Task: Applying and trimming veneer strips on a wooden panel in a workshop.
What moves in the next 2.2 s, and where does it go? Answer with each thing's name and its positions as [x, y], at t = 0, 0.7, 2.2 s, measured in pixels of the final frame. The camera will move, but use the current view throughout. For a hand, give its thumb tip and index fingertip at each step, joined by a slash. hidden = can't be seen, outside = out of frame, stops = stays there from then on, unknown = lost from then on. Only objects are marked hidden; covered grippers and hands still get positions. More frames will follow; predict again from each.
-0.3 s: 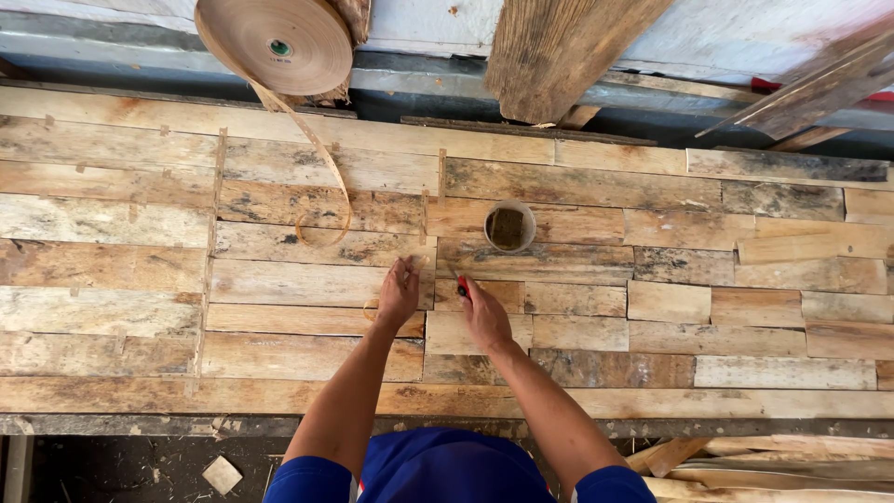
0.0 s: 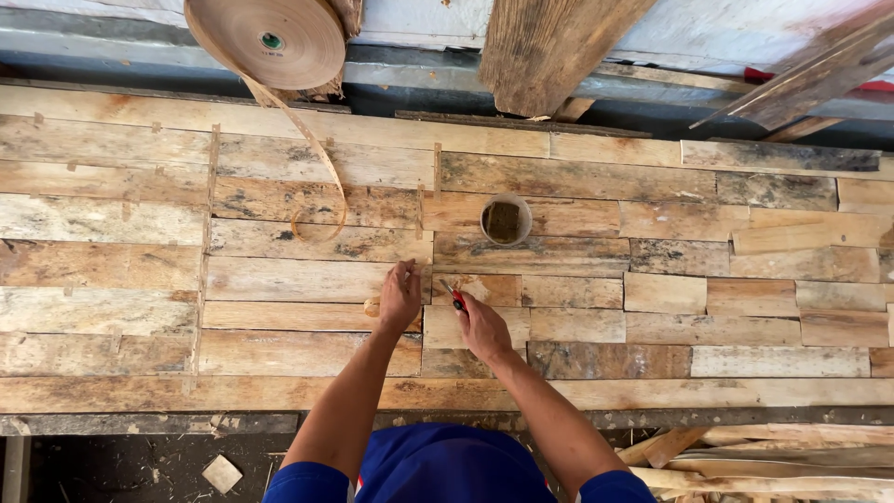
red utility knife: [455, 298] [458, 307] [545, 295]
left hand: [416, 270]/[413, 268] [412, 286]/[411, 289] [437, 288]/[436, 294]
right hand: [457, 309]/[459, 295] [457, 317]/[462, 307] [532, 301]/[551, 293]

